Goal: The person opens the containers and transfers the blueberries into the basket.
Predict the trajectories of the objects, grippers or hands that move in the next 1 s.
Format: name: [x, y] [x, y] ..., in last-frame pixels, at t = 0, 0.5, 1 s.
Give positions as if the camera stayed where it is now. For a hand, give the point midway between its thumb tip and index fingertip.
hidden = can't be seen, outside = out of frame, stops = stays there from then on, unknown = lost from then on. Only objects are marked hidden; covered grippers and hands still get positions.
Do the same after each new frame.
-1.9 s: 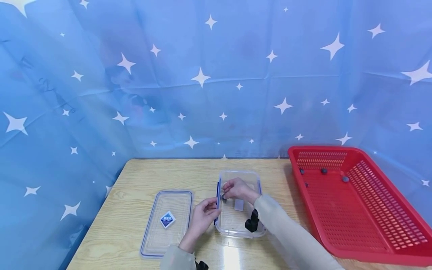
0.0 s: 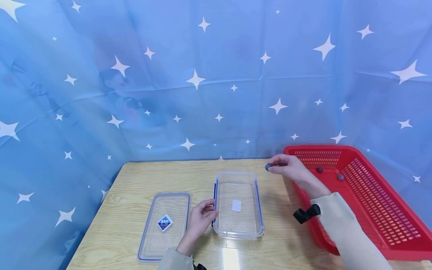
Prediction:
dark blueberry: [268, 167] [301, 165] hidden
right hand: [274, 166] [308, 166] unknown

